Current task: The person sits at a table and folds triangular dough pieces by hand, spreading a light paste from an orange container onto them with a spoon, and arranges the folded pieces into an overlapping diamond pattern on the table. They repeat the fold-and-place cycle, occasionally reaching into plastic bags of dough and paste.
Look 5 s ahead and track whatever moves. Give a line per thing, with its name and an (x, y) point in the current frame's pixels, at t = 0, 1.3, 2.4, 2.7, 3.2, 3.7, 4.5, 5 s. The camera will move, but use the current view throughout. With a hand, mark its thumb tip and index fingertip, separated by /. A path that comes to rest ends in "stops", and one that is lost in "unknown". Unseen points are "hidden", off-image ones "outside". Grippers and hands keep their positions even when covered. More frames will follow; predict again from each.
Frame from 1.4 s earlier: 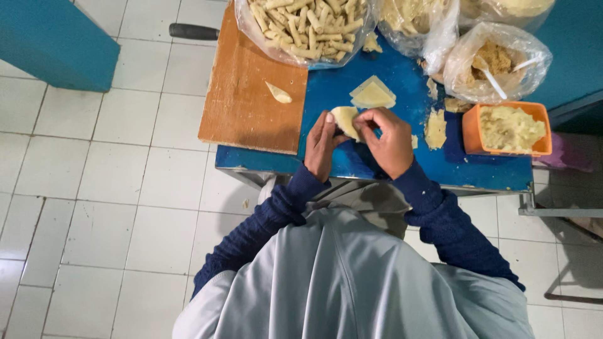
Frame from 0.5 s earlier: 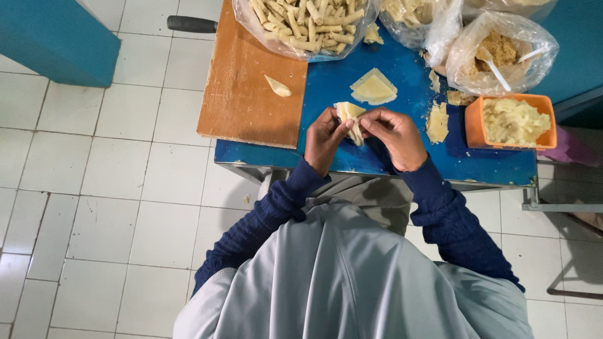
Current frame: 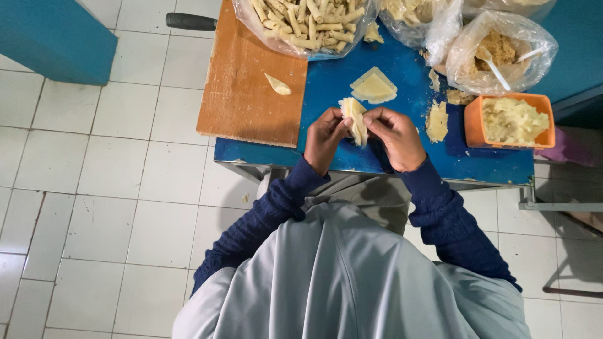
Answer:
stack of triangular dough wrappers: (354, 119) (343, 114) (347, 121) (349, 118) (342, 117) (342, 116) (344, 121) (345, 121)
torn dough wrapper: hidden hidden hidden hidden hidden hidden (359, 125) (407, 95)
thin triangular dough wrapper: hidden hidden hidden hidden (394, 92) (374, 98) stops
left hand: (350, 121)/(351, 118) (336, 115)/(340, 105) (350, 122)/(347, 114) (353, 123)/(351, 117) (336, 118)/(339, 109) (338, 118)/(339, 109) (349, 122)/(347, 116) (341, 120)/(342, 111)
right hand: (369, 119)/(364, 121) (376, 107)/(377, 102) (363, 124)/(360, 124) (363, 123)/(362, 123) (412, 90)/(414, 88) (376, 115)/(374, 111) (367, 118)/(363, 119) (420, 90)/(417, 92)

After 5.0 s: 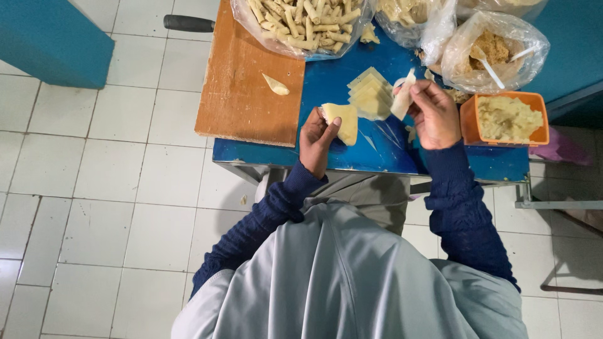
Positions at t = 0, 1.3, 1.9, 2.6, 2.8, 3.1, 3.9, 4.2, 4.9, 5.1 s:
torn dough wrapper: (403, 95) (440, 126) stops
thin triangular dough wrapper: hidden (362, 125) (368, 104) (372, 102) hidden hidden hidden hidden hidden hidden
thin triangular dough wrapper: hidden hidden hidden (359, 124) (381, 110) (364, 114) (371, 106) (371, 106) hidden hidden
left hand: (338, 120)/(339, 111) (346, 125)/(345, 121) (332, 122)/(330, 117) (340, 123)/(342, 118) (334, 120)/(337, 117) (329, 119)/(332, 111) (343, 125)/(347, 121) (349, 128)/(349, 123) (327, 118)/(327, 114) (327, 120)/(331, 116)
right hand: (416, 90)/(413, 92) (369, 122)/(367, 122) (373, 122)/(366, 116) (368, 118)/(363, 116) (396, 103)/(394, 101) (378, 115)/(373, 109) (349, 132)/(357, 123) (359, 131)/(360, 128) (368, 130)/(368, 126) (367, 133)/(365, 128)

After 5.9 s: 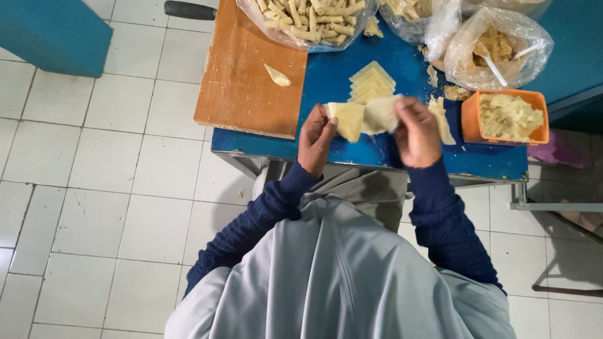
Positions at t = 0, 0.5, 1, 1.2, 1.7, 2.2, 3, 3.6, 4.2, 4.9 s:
stack of triangular dough wrappers: (346, 120) (337, 110) (348, 114) (348, 118) (301, 94) (276, 98) stops
thin triangular dough wrapper: (382, 114) (370, 118) hidden hidden hidden hidden hidden hidden hidden hidden
left hand: (335, 119)/(335, 119) (329, 112)/(326, 115) (346, 121)/(344, 121) (352, 126)/(348, 123) (290, 99)/(282, 71) (333, 127)/(339, 108) (358, 160)/(360, 137) (357, 160)/(360, 138) (354, 153)/(356, 128) (354, 153)/(355, 127)
right hand: (399, 105)/(400, 106) (371, 136)/(368, 129) (356, 122)/(362, 118) (358, 126)/(359, 124) (392, 108)/(390, 106) (366, 143)/(364, 138) (478, 160)/(502, 133) (479, 150)/(505, 134) (391, 148)/(384, 120) (395, 140)/(374, 122)

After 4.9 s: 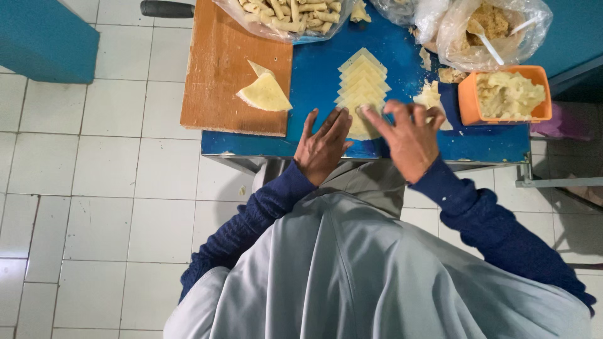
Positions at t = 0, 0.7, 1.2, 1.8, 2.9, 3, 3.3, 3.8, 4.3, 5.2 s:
torn dough wrapper: (432, 100) (432, 100) (432, 100) (432, 100) (432, 100) (432, 100) (432, 100) (432, 100) (432, 100) (381, 142)
left hand: (350, 144)/(349, 118) (354, 141)/(347, 123) (353, 126)/(350, 94) (358, 116)/(352, 97) (360, 117)/(350, 99) (360, 116)/(350, 98) (358, 115)/(349, 99) (352, 115)/(346, 98) (352, 116)/(346, 98) (375, 149)/(379, 122)
right hand: (391, 128)/(369, 111) (393, 107)/(370, 88) (390, 107)/(365, 83) (394, 88)/(359, 72) (394, 70)/(363, 55) (397, 65)/(371, 48) (452, 91)/(446, 53) (460, 163)/(486, 122) (481, 159)/(505, 119) (389, 130)/(387, 105)

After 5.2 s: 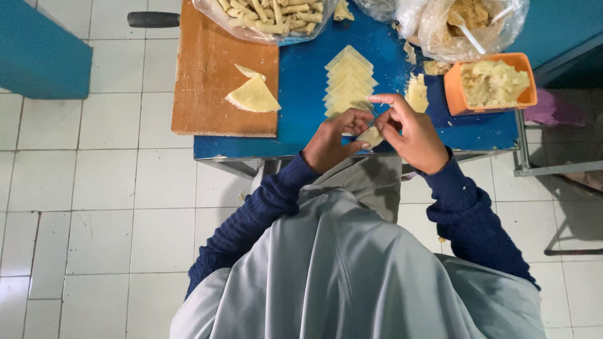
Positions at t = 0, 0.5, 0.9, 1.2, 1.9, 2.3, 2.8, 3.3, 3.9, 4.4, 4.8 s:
white plastic spoon: (466, 33) (466, 33) (466, 33) (466, 33) (466, 33) (466, 33) (467, 30) (483, 18) (475, 35) (371, 126) (372, 124)
torn dough wrapper: (370, 137) (351, 141) (350, 133) (310, 114) (313, 116) (309, 117) (303, 117) (298, 118) stops
left hand: (367, 145)/(369, 118) (344, 118)/(341, 130) (348, 128)/(344, 133) (314, 121)/(317, 121) (318, 130)/(326, 113) (342, 132)/(329, 117) (343, 131)/(332, 122) (339, 128)/(338, 125) (339, 127)/(338, 115) (338, 128)/(335, 115) (341, 125)/(338, 111)
right hand: (380, 125)/(376, 100) (358, 136)/(360, 98) (359, 128)/(367, 97) (379, 118)/(385, 91) (365, 122)/(375, 92) (367, 118)/(379, 90) (487, 46)/(496, 32) (502, 26)/(500, 26) (500, 54)/(499, 48) (396, 132)/(394, 127) (398, 131)/(393, 126)

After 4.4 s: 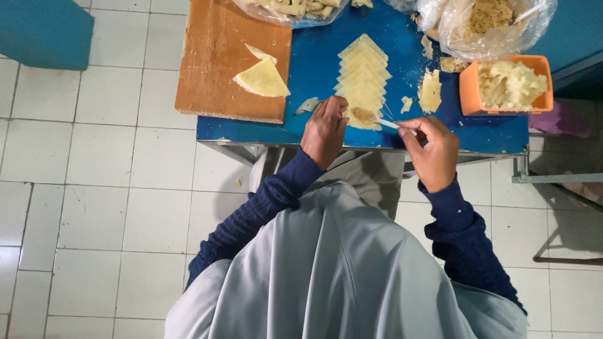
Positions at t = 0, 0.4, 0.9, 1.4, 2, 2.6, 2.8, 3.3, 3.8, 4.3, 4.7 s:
white plastic spoon: (380, 121) (381, 119) (420, 103) (497, 21) stops
thin triangular dough wrapper: (364, 116) (364, 116) (364, 116) (364, 116) (366, 114) (364, 115) (365, 103) (361, 110) (361, 104) (360, 97) (358, 91)
left hand: (344, 120)/(343, 106) (348, 118)/(347, 102) (350, 126)/(351, 107) (348, 121)/(353, 108) (346, 118)/(352, 108) (353, 124)/(354, 116) (355, 110)/(355, 107) (359, 117)/(356, 112) (357, 104)/(356, 103) (351, 134)/(358, 116) (355, 140)/(359, 116)
right hand: (403, 128)/(402, 124) (406, 127)/(401, 122) (446, 122)/(445, 122) (463, 72)/(465, 61) (373, 138)/(380, 119) (372, 117)/(374, 115) (370, 112)/(374, 108) (364, 116)/(367, 109) (366, 113)/(370, 106) (381, 109)/(367, 86) (370, 97)/(367, 65)

